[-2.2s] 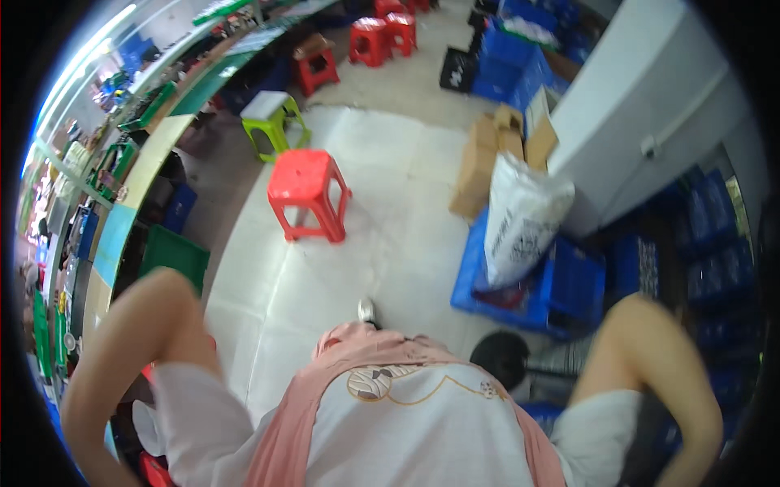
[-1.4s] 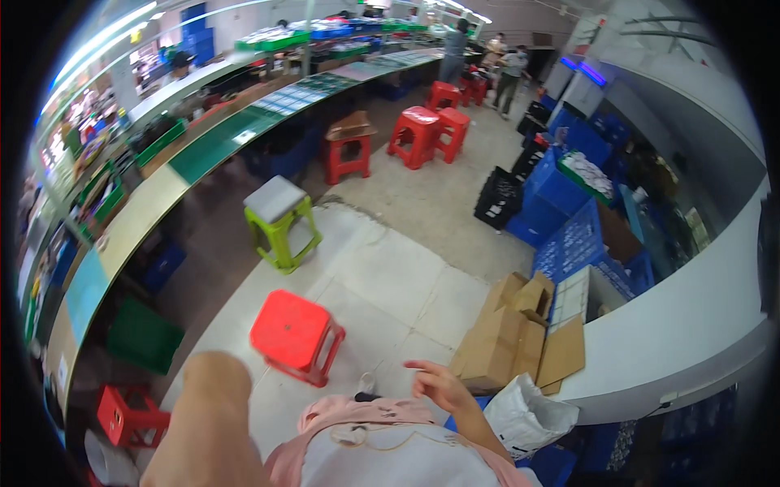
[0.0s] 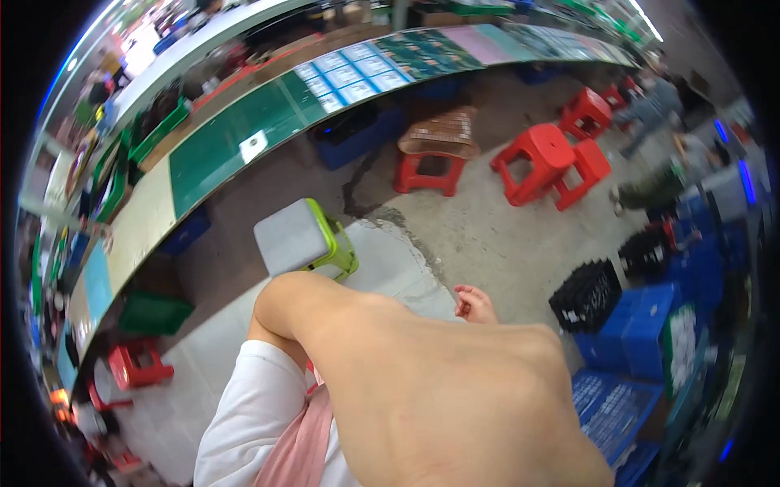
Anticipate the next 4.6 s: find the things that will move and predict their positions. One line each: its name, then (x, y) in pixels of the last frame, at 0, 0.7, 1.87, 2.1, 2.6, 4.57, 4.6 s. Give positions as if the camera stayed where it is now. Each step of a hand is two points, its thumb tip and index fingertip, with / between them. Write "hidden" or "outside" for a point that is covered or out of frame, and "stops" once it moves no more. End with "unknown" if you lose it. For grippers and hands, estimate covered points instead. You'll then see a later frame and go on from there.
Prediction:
left hand: outside (273, 120)/(269, 110) (245, 164)/(244, 161) (246, 165)/(244, 161) (247, 155)/(248, 149) (247, 165)/(246, 164) (248, 165)/(246, 164)
right hand: (462, 293)/(456, 290) (340, 218)/(337, 220) (271, 140)/(271, 142) (269, 142)/(271, 142) (271, 146)/(272, 145) stops

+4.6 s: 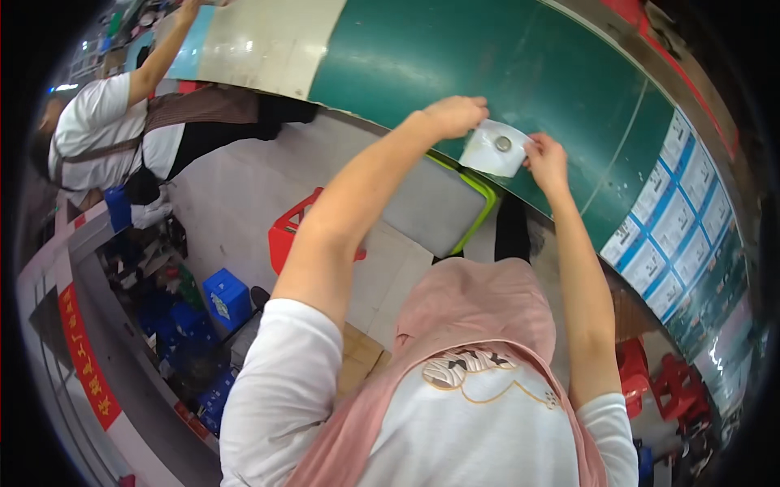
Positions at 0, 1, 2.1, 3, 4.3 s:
white paper square with a metal bottle cap on it: (496, 147) (501, 153) (493, 154) (494, 163) (558, 358)
left hand: (474, 125)/(474, 120) (468, 148)/(455, 136) (495, 179)/(492, 175) (497, 185)/(497, 179) (521, 310)/(521, 299)
right hand: (525, 143)/(524, 138) (525, 137)/(527, 134) (525, 139)/(526, 136) (523, 141)/(524, 138) (596, 278)/(589, 268)

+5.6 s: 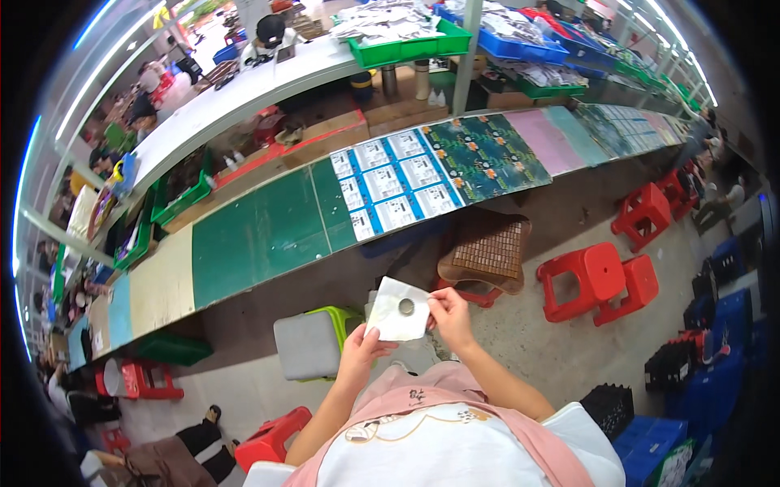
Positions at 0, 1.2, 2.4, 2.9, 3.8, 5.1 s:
white paper square with a metal bottle cap on it: (400, 309) (549, 305) (467, 196) (451, 182) (447, 179) (451, 171)
left hand: (376, 329)/(384, 325) (508, 316)/(507, 324) (452, 229)/(451, 231) (439, 217)/(438, 219) (437, 216)/(433, 217) (440, 205)/(436, 206)
right hand: (430, 300)/(429, 300) (541, 303)/(538, 303) (482, 211)/(481, 212) (463, 193)/(461, 194) (456, 190)/(456, 190) (458, 188)/(460, 189)

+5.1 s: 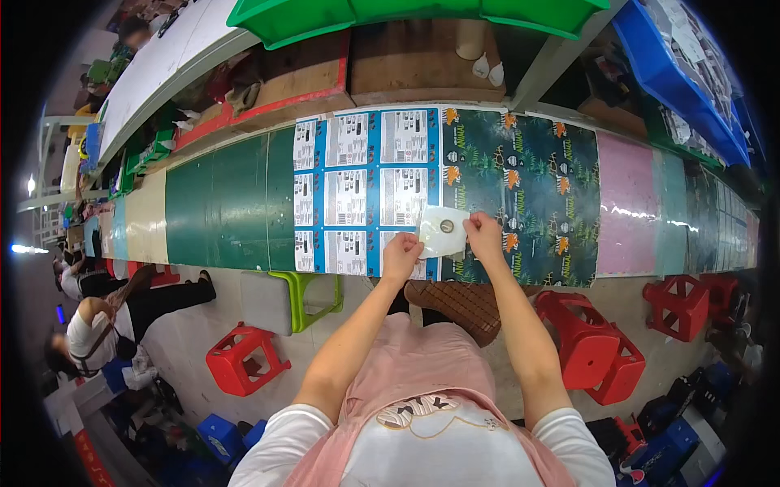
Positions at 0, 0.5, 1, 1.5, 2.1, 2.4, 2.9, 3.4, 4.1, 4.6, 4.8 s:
white paper square with a metal bottle cap on it: (442, 230) (414, 126) (406, 100) (397, 74) stops
left hand: (421, 245)/(417, 243) (392, 145)/(389, 143) (376, 105)/(376, 101) (354, 159)/(348, 140) (368, 234)/(368, 227) (374, 136)/(371, 115) (381, 116)/(382, 99) (380, 94)/(385, 87) (375, 108)/(383, 92) (370, 120)/(365, 112) (371, 112)/(368, 83)
right hand: (466, 220)/(470, 220) (442, 119)/(445, 121) (422, 72)/(429, 70) (412, 101)/(417, 102) (421, 145)/(420, 152) (424, 107)/(423, 114) (425, 103)/(424, 110) (423, 91)/(420, 99) (420, 94)/(427, 102) (400, 189)/(401, 197) (388, 250)/(389, 258)

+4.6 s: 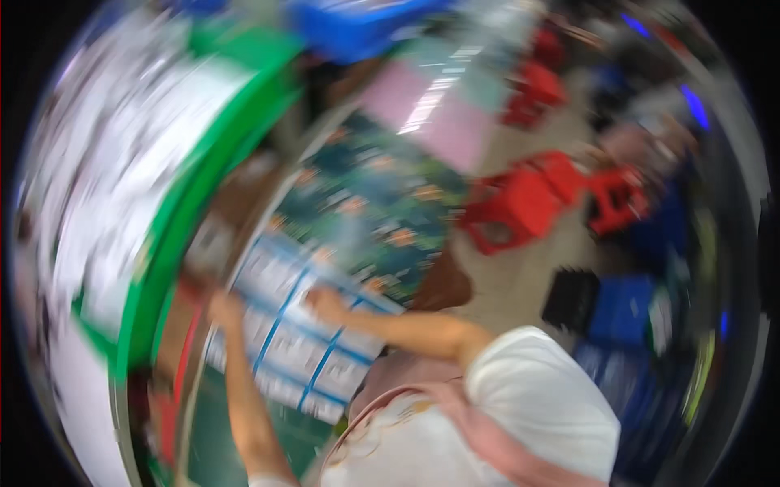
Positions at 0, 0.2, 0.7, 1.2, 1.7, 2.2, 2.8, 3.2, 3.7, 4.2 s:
left hand: (231, 293)/(222, 292) (226, 289)/(199, 276) (305, 328)/(300, 321) (391, 419)/(393, 424) (418, 443)/(427, 437) (435, 464)/(440, 456) (426, 447)/(430, 437) outside unknown
right hand: (305, 303)/(312, 306) (353, 340)/(360, 342) (393, 366)/(399, 367) (476, 353)/(473, 353) (447, 334)/(450, 334) (406, 391)/(404, 386) (403, 409)/(400, 397) (381, 417)/(371, 405) (377, 424)/(369, 414) (238, 461)/(235, 456)

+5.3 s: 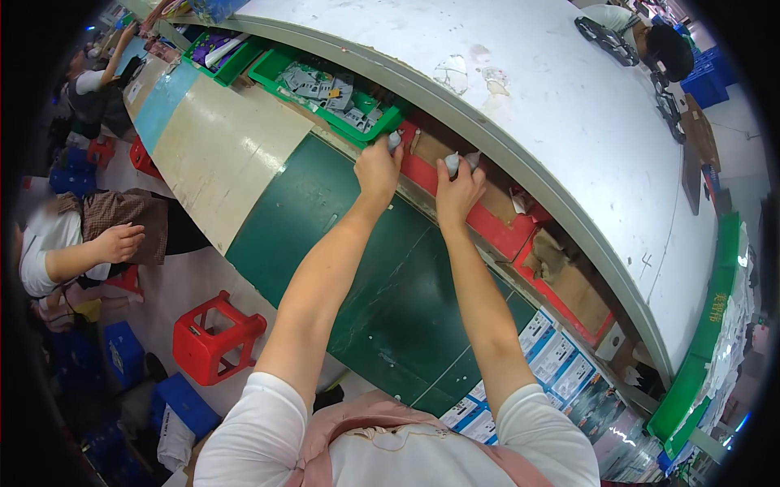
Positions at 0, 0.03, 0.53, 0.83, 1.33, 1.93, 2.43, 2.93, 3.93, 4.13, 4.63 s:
small white glue bottle: (394, 142) (393, 142) (226, 244) (132, 263) (84, 293) hidden hidden hidden hidden hidden hidden
small white glue bottle: (452, 164) (451, 164) (298, 241) (180, 233) (126, 228) (103, 228) (99, 237) (98, 259) hidden hidden hidden
small white glue bottle with a long thin nozzle: (472, 162) (471, 161) (314, 222) (189, 216) (130, 211) (111, 205) (110, 180) (103, 196) (116, 154) (96, 140) hidden
left hand: (403, 146)/(389, 142) (401, 147)/(388, 143) (258, 226)/(254, 227) (175, 235)/(172, 232) (147, 236)/(144, 228) (124, 234)/(107, 215) (108, 227)/(107, 228) (105, 249)/(106, 246) (272, 400)/(273, 401) (272, 402)/(274, 402) (241, 342)/(249, 353)
right hand: (437, 164)/(456, 157) (437, 164)/(455, 158) (302, 242)/(310, 227) (190, 237)/(195, 223) (135, 223)/(138, 213) (117, 222)/(121, 212) (117, 193)/(111, 190) (107, 205)/(102, 196) (112, 173)/(116, 157) (112, 163)/(116, 140) (264, 322)/(275, 320)

